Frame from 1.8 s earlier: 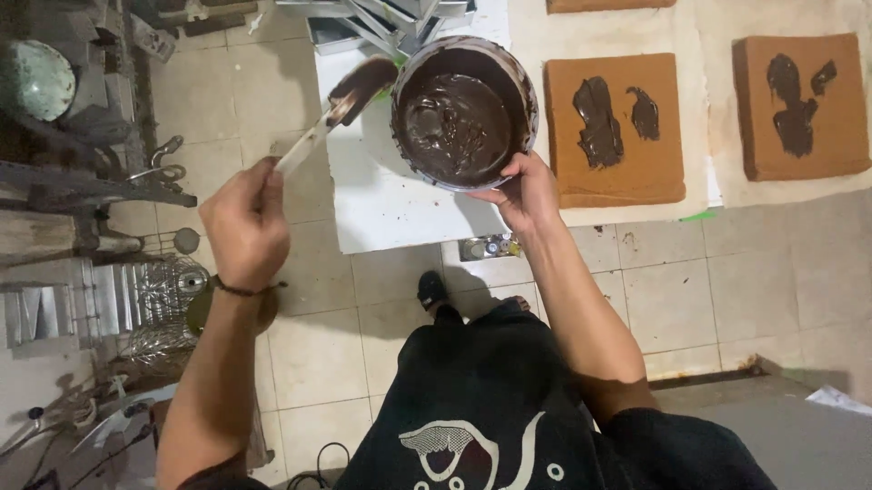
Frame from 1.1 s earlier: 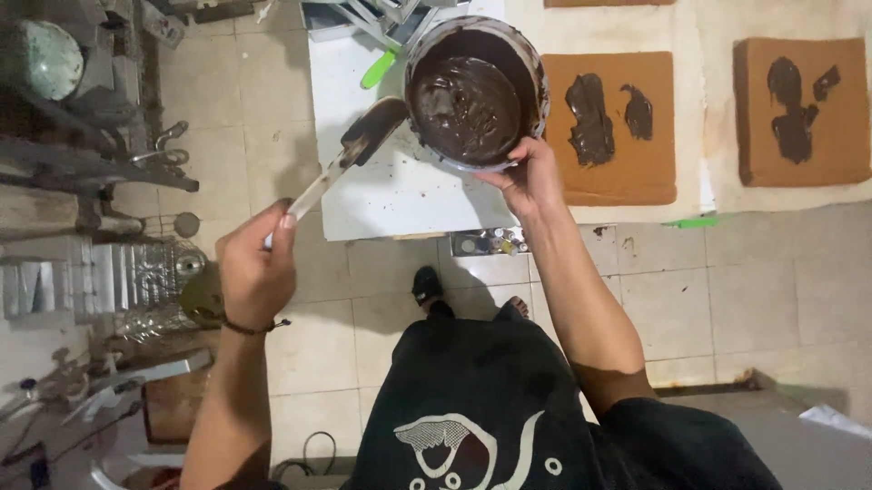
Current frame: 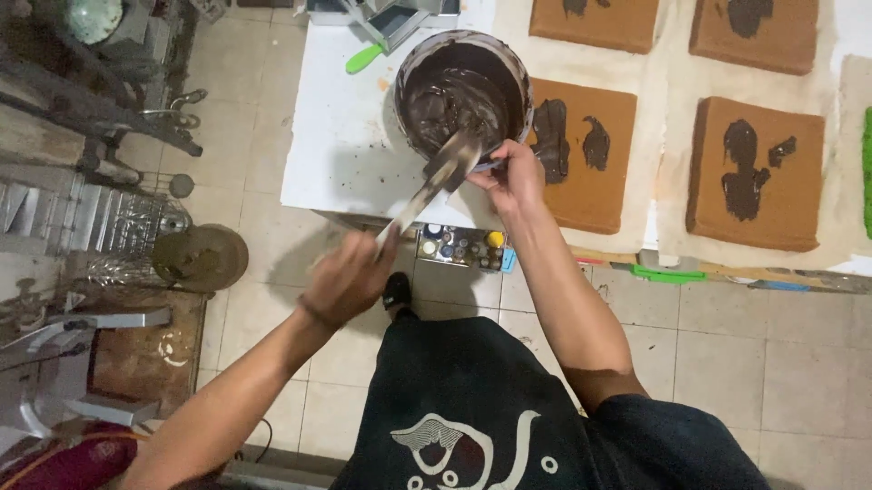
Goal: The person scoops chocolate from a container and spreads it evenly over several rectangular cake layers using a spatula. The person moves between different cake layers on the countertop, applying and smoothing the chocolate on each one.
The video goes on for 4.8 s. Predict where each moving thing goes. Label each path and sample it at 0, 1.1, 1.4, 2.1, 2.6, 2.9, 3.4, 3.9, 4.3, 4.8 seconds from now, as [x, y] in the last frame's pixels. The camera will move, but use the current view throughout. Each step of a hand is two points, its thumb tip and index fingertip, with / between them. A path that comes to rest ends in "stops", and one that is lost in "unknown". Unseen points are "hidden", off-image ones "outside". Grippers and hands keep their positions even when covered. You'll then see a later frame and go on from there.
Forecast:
white-handled spatula: [425, 195] [311, 139] [346, 160] [316, 196] [341, 107] [330, 151] [334, 126] [350, 141] [332, 155] [286, 120]
round container of chocolate: [463, 101] [426, 133] [398, 143] [395, 118] [404, 138] [396, 141] [389, 146] [384, 147] [364, 114] [366, 114]
left hand: [380, 252]/[395, 230] [283, 191]/[287, 182] [305, 190]/[314, 213] [261, 233]/[277, 213] [281, 125]/[294, 117] [284, 155]/[271, 161] [282, 127]/[287, 141] [299, 171]/[309, 161] [290, 200]/[301, 184] [240, 147]/[248, 170]
right hand: [492, 157]/[497, 148] [452, 174]/[451, 164] [420, 186]/[431, 176] [408, 160]/[418, 148] [423, 190]/[430, 183] [416, 191]/[425, 188] [403, 195]/[404, 185] [403, 191]/[402, 192] [374, 155]/[371, 170] [361, 160]/[348, 178]

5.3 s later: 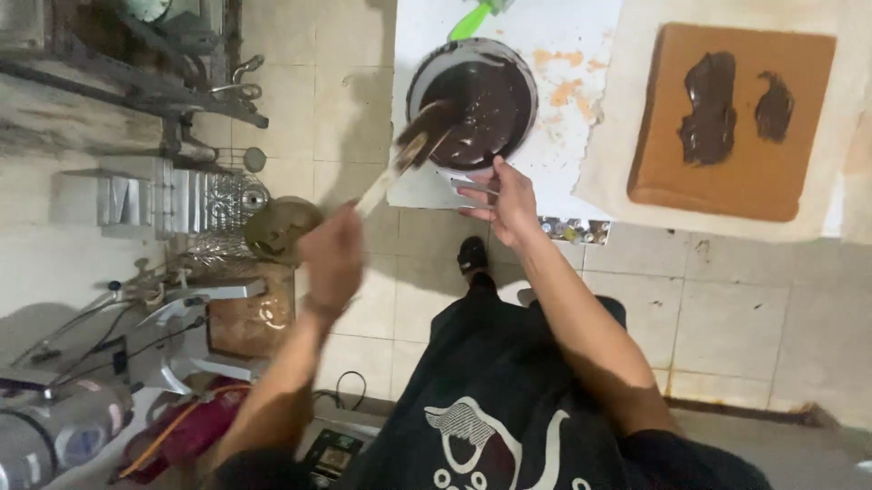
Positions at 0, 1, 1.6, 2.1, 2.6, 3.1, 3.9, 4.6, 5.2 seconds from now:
white-handled spatula: [395, 169] [428, 171] [666, 139] [685, 121] [674, 80] [683, 126] [677, 72] [723, 101] [760, 95]
left hand: [353, 215]/[365, 228] [428, 236]/[421, 222] [654, 180]/[636, 190] [679, 158]/[649, 156] [648, 111]/[644, 98] [628, 159]/[641, 153] [648, 116]/[651, 97] [716, 146]/[709, 133] [723, 129]/[731, 114]
right hand: [498, 159]/[480, 170] [673, 237]/[635, 247] [767, 365]/[768, 364] [843, 323]/[827, 329] [760, 339]/[748, 348] [758, 332]/[747, 340] [762, 346]/[745, 351] [844, 327]/[834, 335] [842, 343]/[831, 351]

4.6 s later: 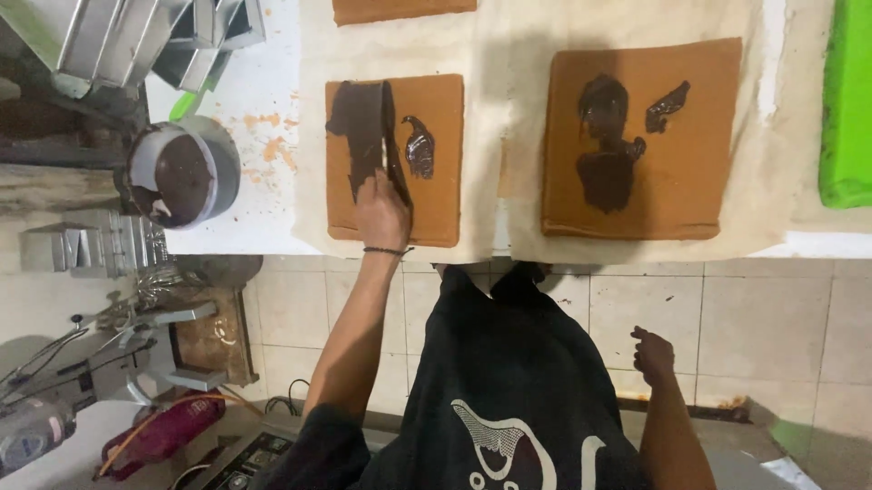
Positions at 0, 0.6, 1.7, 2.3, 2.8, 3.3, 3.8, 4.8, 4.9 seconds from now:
white-handled spatula: [384, 143] [414, 134] [402, 188] [386, 174] [375, 131] [415, 143] [387, 201] [357, 164] [329, 123]
left hand: [387, 182]/[384, 171] [385, 168]/[390, 154] [356, 199]/[373, 191] [335, 191]/[351, 180] [341, 158]/[347, 158] [404, 193]/[409, 183] [358, 212]/[360, 208] [300, 184]/[313, 182] [297, 146]/[302, 139]
right hand: [635, 327]/[633, 335] [638, 343]/[634, 350] [521, 379]/[516, 386] [516, 369]/[513, 376] [531, 372]/[527, 382] [572, 385]/[569, 392] [600, 395]/[595, 380] [543, 375]/[540, 380] [543, 390]/[549, 374]

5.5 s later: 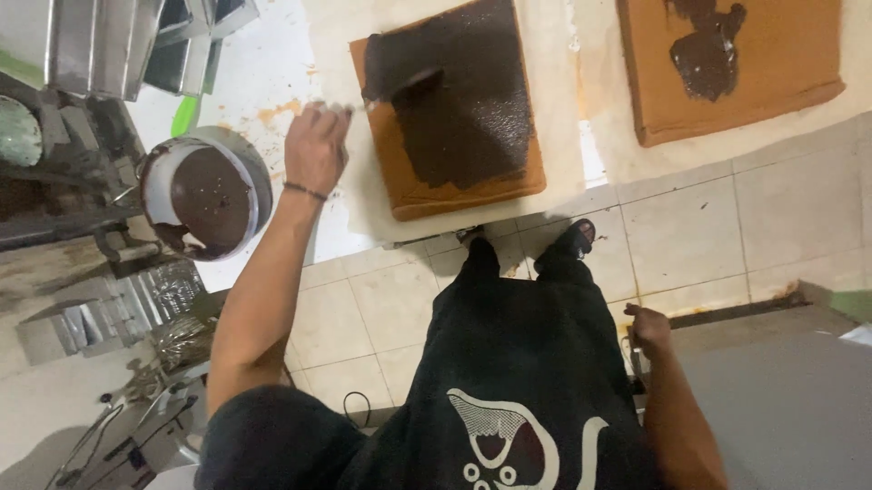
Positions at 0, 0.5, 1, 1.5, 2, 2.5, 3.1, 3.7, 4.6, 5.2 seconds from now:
white-handled spatula: [381, 98] [392, 158] [361, 80] [386, 190] [429, 193] [542, 198] [558, 187] [469, 169] [433, 191] [409, 176]
left hand: [346, 119]/[351, 112] [346, 185]/[357, 172] [317, 103]/[327, 101] [352, 235]/[358, 225] [445, 245]/[435, 228] [554, 250]/[549, 237] [568, 246]/[561, 225] [502, 203]/[499, 204] [467, 214]/[421, 190] [437, 208]/[442, 205]
right hand: [628, 320]/[625, 306] [620, 316]/[616, 290] [633, 298]/[624, 298] [631, 320]/[626, 306] [703, 265]/[702, 271] [781, 234]/[781, 233] [773, 230]/[771, 238] [750, 219]/[748, 220] [775, 200]/[776, 204] [776, 203]/[768, 200]

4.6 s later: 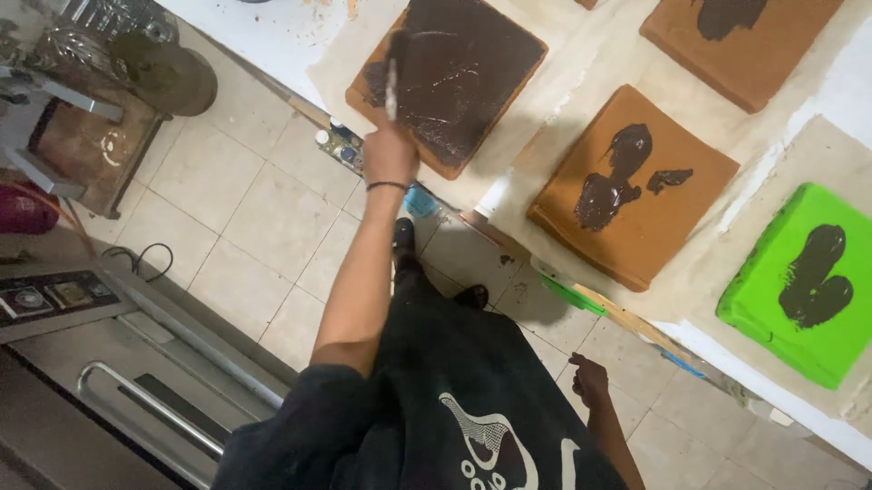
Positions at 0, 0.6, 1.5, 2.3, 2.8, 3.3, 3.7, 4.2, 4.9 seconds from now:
white-handled spatula: [392, 93] [388, 58] outside [372, 95] [429, 17] [380, 96] [387, 9] [363, 85] outside
left hand: [397, 134]/[385, 82] [383, 101]/[388, 104] [367, 21]/[368, 16] [328, 84]/[337, 85] outside/[393, 5] [321, 73]/[339, 79] [329, 3]/[340, 3] [308, 69]/[320, 71] outside
right hand: [573, 357]/[572, 362] [572, 360]/[570, 357] [488, 378]/[490, 359] [463, 371]/[454, 377] [413, 410]/[417, 394] [314, 393]/[308, 402] [322, 396]/[336, 386] [322, 346]/[316, 348] [308, 340]/[300, 342]

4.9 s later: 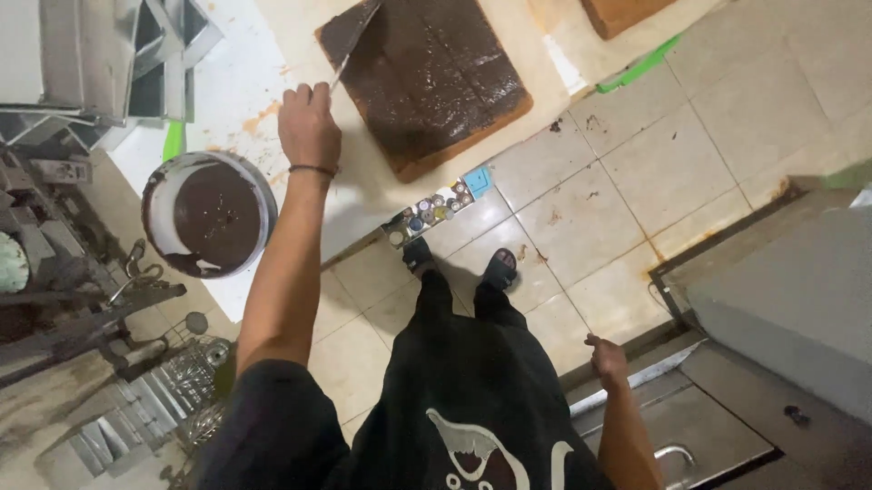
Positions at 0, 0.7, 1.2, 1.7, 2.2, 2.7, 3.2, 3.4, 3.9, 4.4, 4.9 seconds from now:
white-handled spatula: [346, 60] [388, 33] [443, 112] [447, 161] [398, 167] [378, 199] [388, 208] [364, 173] [398, 235] [414, 196] [440, 109]
left hand: [317, 100]/[322, 94] [364, 61]/[364, 62] [411, 143]/[413, 141] [409, 201]/[415, 191] [367, 213]/[371, 199] [350, 251]/[357, 238] [360, 261]/[364, 248] [347, 229]/[348, 207] [390, 293]/[391, 272] [438, 240]/[425, 219] [459, 161]/[459, 148]
right hand: [590, 337]/[585, 346] [587, 345]/[581, 351] [564, 386]/[564, 369] [599, 354]/[590, 358] [586, 357]/[583, 364] [583, 338]/[578, 347] [592, 331]/[588, 339] [600, 321]/[597, 328] [650, 293]/[647, 303] [647, 266]/[645, 274] [622, 135]/[613, 119]

